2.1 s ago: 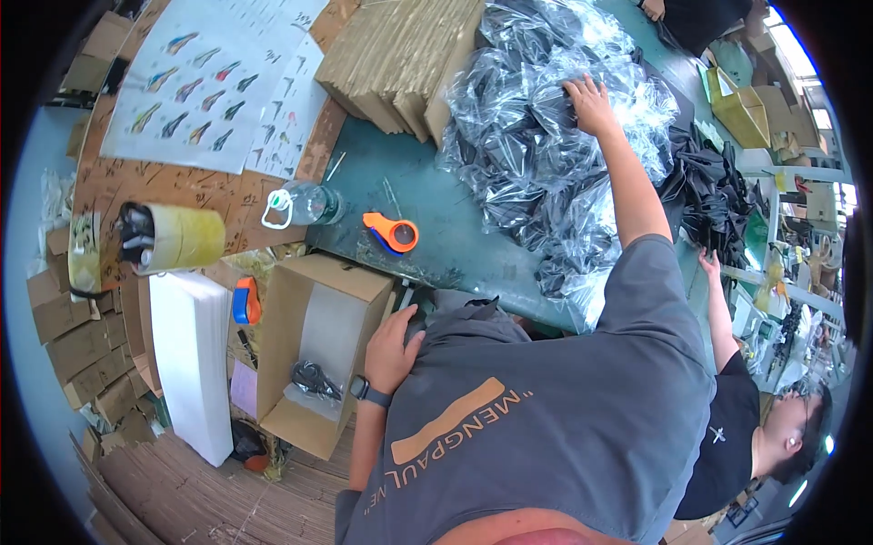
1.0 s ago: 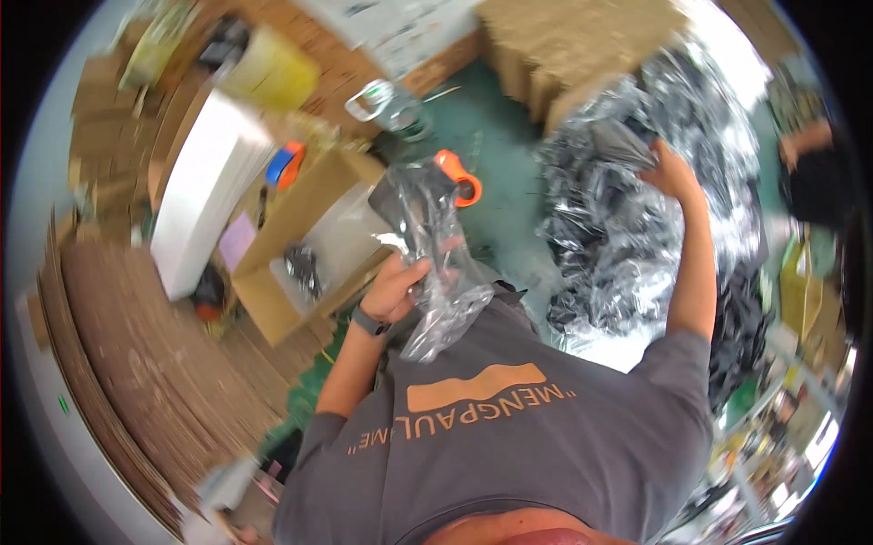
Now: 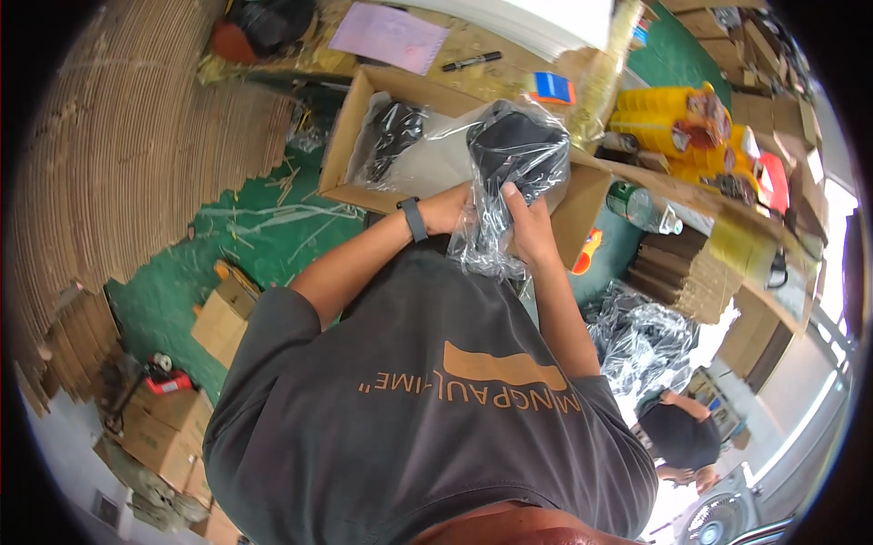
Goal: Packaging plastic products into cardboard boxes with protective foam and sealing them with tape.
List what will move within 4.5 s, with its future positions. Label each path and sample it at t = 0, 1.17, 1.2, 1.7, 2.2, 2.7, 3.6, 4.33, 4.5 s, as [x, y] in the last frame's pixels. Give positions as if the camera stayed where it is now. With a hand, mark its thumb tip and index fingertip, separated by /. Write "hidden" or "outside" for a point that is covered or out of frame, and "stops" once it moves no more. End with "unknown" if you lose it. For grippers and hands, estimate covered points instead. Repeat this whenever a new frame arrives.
black bike saddle in clear bag: [518, 161] [423, 157] stops
black bike saddle in clear bag: hidden hidden hidden [620, 342] [594, 340] [603, 284] [498, 187] hidden hidden
black bike saddle in clear bag: hidden hidden hidden hidden [641, 306] [626, 309] [510, 176] [462, 158] [462, 158]
left hand: [497, 224]/[511, 205] [446, 239]/[453, 215] [459, 244]/[467, 220] [580, 320]/[592, 304] [588, 355]/[587, 334] [587, 316]/[597, 292] [488, 228]/[487, 198] [491, 254]/[501, 224] [526, 276]/[540, 250]
right hand: [508, 185]/[510, 170] [500, 180]/[503, 162] [545, 194]/[553, 179] [629, 344]/[643, 343] [646, 320]/[651, 311] [628, 331]/[643, 316] [513, 184]/[504, 180] [560, 204]/[561, 197] [590, 295]/[604, 296]

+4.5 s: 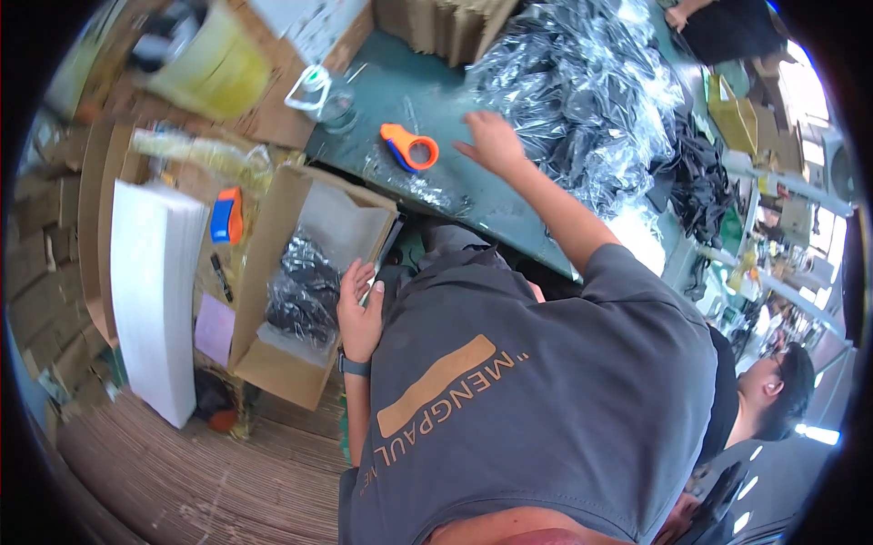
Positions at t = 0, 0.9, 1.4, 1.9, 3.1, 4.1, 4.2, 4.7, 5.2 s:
black bike saddle in clear bag: hidden [529, 163] [441, 152] [312, 210] hidden hidden hidden hidden hidden
black bike saddle in clear bag: hidden hidden [609, 87] [303, 213] [336, 239] [349, 234] [348, 235] [326, 255] [326, 255]
left hand: [379, 285]/[359, 259] [539, 202]/[528, 182] [475, 197]/[467, 168] [385, 231]/[346, 206] [340, 355]/[321, 345] [356, 353]/[338, 343] unknown
right hand: [461, 150]/[466, 129] [621, 118]/[619, 97] [610, 133]/[609, 108] [387, 254]/[361, 227] [331, 246]/[328, 216] [330, 223]/[331, 205] [332, 225]/[333, 206] [309, 241]/[302, 228] [567, 158]/[558, 140]

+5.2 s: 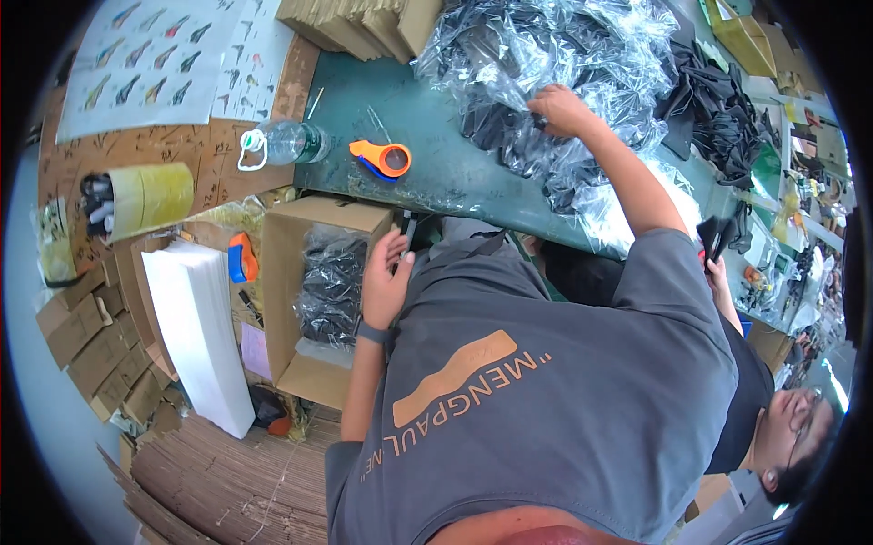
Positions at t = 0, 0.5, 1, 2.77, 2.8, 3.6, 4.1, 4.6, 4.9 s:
black bike saddle in clear bag: [507, 120] [410, 131] [320, 217] hidden hidden hidden hidden hidden hidden
black bike saddle in clear bag: hidden [483, 44] [472, 57] [325, 245] [323, 245] [329, 228] stops
black bike saddle with centre slot: hidden hidden hidden hidden hidden [446, 236] [446, 236] [435, 244] [461, 272]
clear plastic bag: hidden [489, 198] [415, 228] [353, 365] [355, 364] [446, 338] [443, 351] [431, 350] [437, 340]
left hand: [409, 254]/[397, 231] [456, 167]/[439, 144] [356, 246]/[352, 223] [365, 361]/[353, 337] [362, 367]/[348, 343] [421, 334]/[422, 330] [428, 338]/[422, 338] [420, 336]/[415, 335] [421, 326]/[418, 327]
right hand: [550, 124]/[534, 107] [458, 106]/[459, 86] [473, 57]/[476, 52] [335, 188]/[346, 185] [322, 219]/[328, 203] [481, 284]/[480, 283] [462, 255]/[464, 253] [449, 252]/[451, 252] [464, 279]/[463, 273]

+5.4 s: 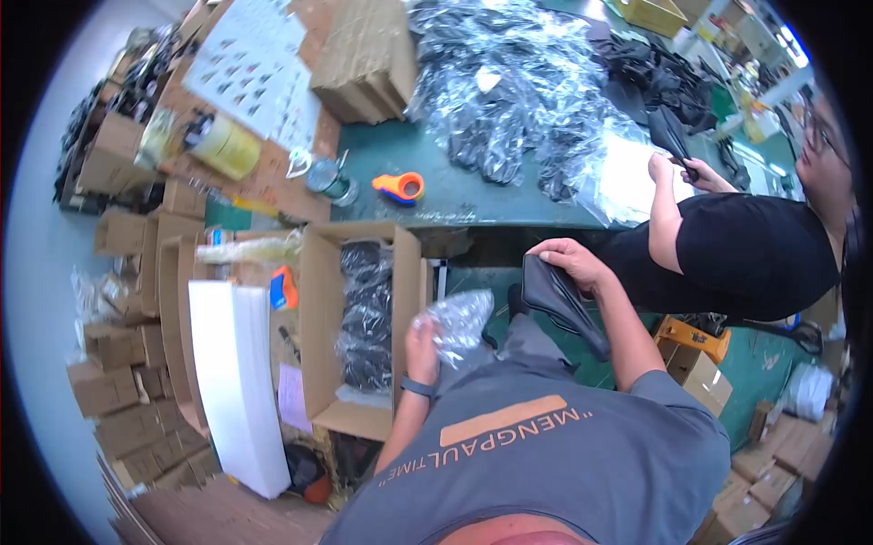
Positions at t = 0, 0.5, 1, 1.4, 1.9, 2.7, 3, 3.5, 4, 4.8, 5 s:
black bike saddle with centre slot: [559, 300] [466, 359] [395, 218] [334, 249] [342, 236] [367, 242] [363, 200] [432, 163] [417, 137] [397, 142] [397, 142]
clear plastic bag: [457, 322] [366, 338] [339, 322] [382, 330] [358, 292] [374, 237] [388, 225] [408, 178] [418, 136] [401, 143] [401, 143]
white foam sheet: [232, 386] [232, 386] [232, 386] [232, 386] [232, 386] [232, 386] [232, 386] [232, 386] [232, 386] [261, 390] [366, 354]
left hand: [423, 320]/[434, 322] [346, 349]/[346, 345] [318, 344]/[321, 320] [366, 278]/[374, 267] [358, 291]/[357, 296] [316, 262]/[313, 262] [345, 229]/[345, 231] [404, 227]/[405, 215] [268, 357]/[261, 356] [281, 349]/[276, 342] [389, 303]/[387, 301]
right hand: [540, 259]/[527, 259] [503, 376]/[485, 335] [436, 235]/[419, 235] [382, 240]/[362, 256] [385, 234]/[373, 243] [412, 228]/[387, 221] [415, 210]/[395, 199] [433, 149]/[430, 153] [454, 136]/[450, 122] [455, 241]/[450, 228] [317, 330]/[301, 319]

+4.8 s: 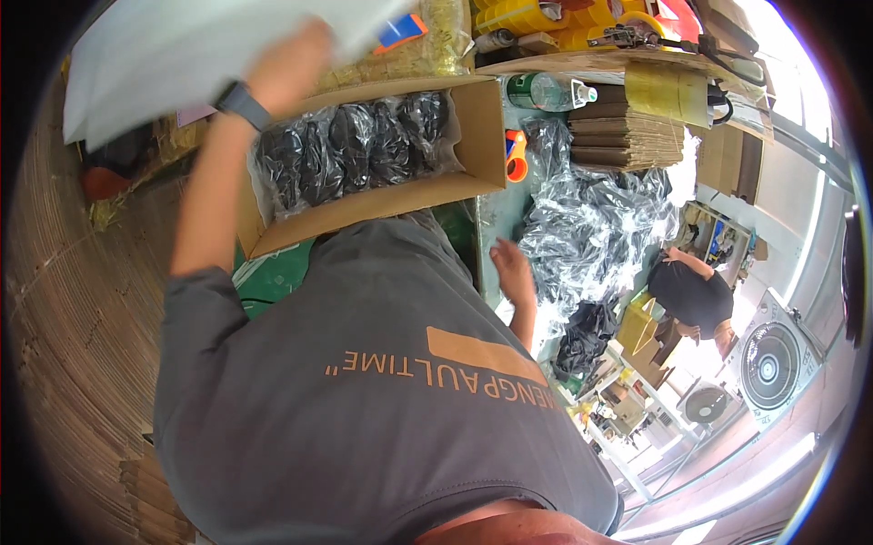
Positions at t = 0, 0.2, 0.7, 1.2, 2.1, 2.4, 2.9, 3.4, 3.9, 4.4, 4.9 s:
white foam sheet: [225, 48] [325, 168] [357, 156] [348, 146] [366, 146] [374, 149] [352, 143] stops
brown cardboard divider sheet: hidden hidden hidden hidden [631, 164] [635, 167] [641, 178] [642, 161] [617, 150] [618, 157] [630, 169]
left hand: [313, 62]/[318, 48] [406, 185]/[403, 178] [302, 187]/[260, 150] [279, 187]/[246, 156] [391, 177]/[363, 145] [389, 181]/[361, 150] [369, 167]/[349, 132] [362, 172]/[340, 137] [400, 198]/[385, 163] [423, 208]/[410, 172] [421, 214]/[409, 178]
right hand: [492, 250]/[497, 236] [463, 222]/[452, 170] [420, 155]/[441, 116] [417, 124]/[420, 114] [605, 164]/[622, 169] [611, 173]/[608, 177] [632, 186]/[630, 187] [642, 152]/[630, 155] [604, 150]/[594, 152] [605, 151]/[603, 152] [611, 163]/[613, 163]

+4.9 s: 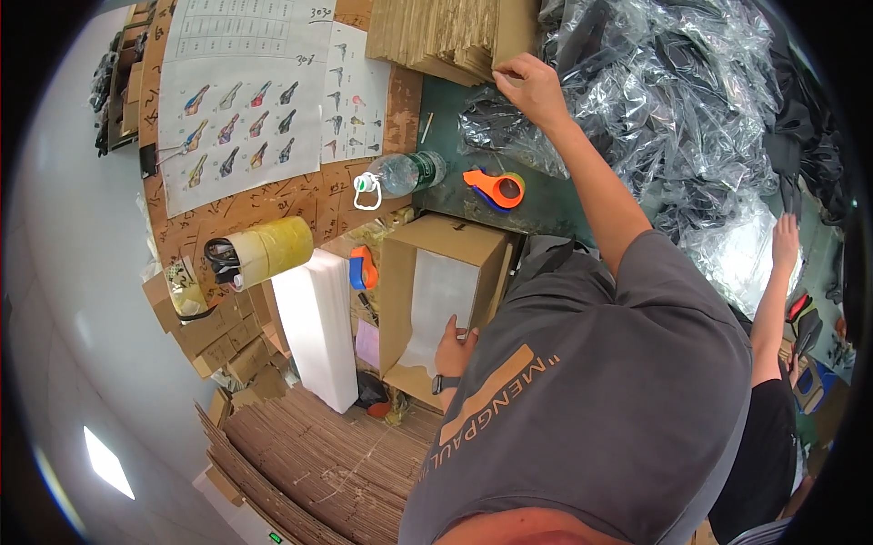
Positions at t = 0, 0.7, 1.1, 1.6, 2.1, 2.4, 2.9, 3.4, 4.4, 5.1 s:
brown cardboard divider sheet: [516, 30] [521, 26] [538, 27] outside [614, 62] [470, 335] [425, 328] [455, 298] [435, 311] [435, 311]
left hand: [475, 330]/[452, 316] [469, 328]/[445, 313] [471, 322]/[448, 305] [466, 321]/[443, 306] [406, 334]/[366, 306] [377, 388]/[335, 346] [416, 359]/[412, 354] [443, 333]/[428, 346] [392, 329]/[385, 325] [314, 320]/[313, 316]
right hand: [501, 74]/[503, 67] [513, 73]/[516, 73] [557, 64]/[555, 65] [534, 47]/[538, 40] unknown

